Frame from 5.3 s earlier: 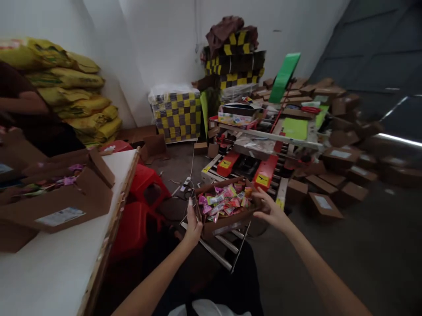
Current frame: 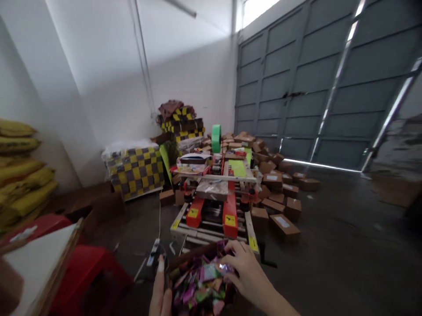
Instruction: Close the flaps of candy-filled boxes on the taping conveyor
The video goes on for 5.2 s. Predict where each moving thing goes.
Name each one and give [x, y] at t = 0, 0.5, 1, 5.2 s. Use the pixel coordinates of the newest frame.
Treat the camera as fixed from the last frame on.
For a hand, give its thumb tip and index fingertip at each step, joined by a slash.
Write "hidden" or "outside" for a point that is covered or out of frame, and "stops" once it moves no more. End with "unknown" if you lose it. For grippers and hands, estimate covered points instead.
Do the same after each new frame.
cardboard box of candy: [199, 283] [198, 269] [197, 259] hidden

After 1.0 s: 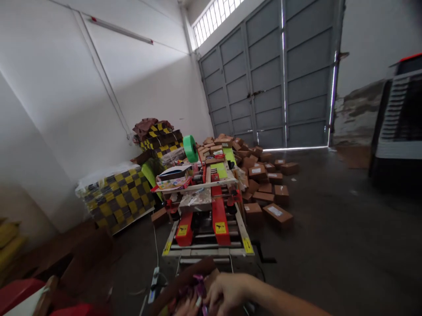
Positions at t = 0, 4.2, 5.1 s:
left hand: [190, 283]/[205, 284] outside/[205, 288] [171, 282]/[184, 272]
right hand: outside [200, 290]/[199, 262] [199, 308]/[194, 282]

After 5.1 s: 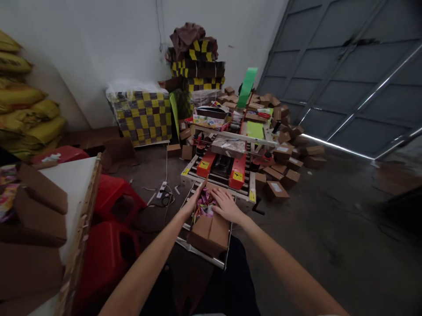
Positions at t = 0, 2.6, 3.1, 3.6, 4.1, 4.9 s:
cardboard box of candy: [26, 263] hidden hidden [210, 197] [202, 208] [203, 212]

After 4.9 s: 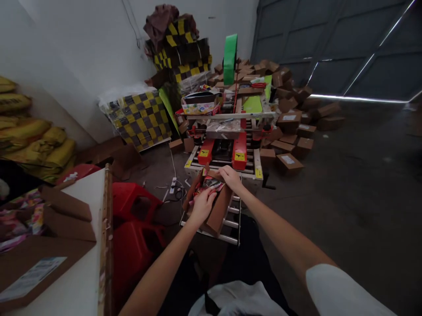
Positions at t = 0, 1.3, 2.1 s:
left hand: [214, 193]/[214, 186] [215, 190]/[217, 180] [205, 175]/[206, 172]
right hand: [219, 170]/[215, 175] [233, 176]/[235, 166] [213, 185]/[217, 176]

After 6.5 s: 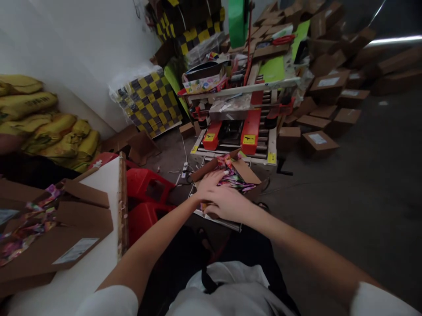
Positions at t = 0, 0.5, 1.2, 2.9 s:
cardboard box of candy: [226, 183] [220, 184] [226, 183] [230, 191]
left hand: [228, 185]/[228, 173] [235, 200]/[232, 174] unknown
right hand: [208, 209]/[202, 203] [235, 181]/[233, 180] [237, 162]/[239, 163] [243, 157]/[240, 152]

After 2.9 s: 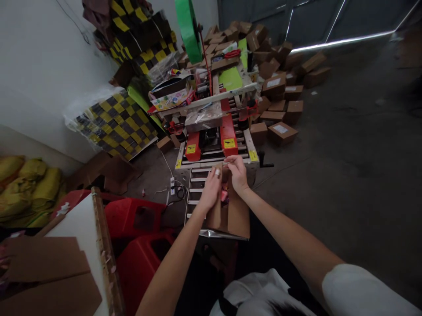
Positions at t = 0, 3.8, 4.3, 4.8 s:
cardboard box of candy: [43, 279] hidden [154, 264] [206, 211]

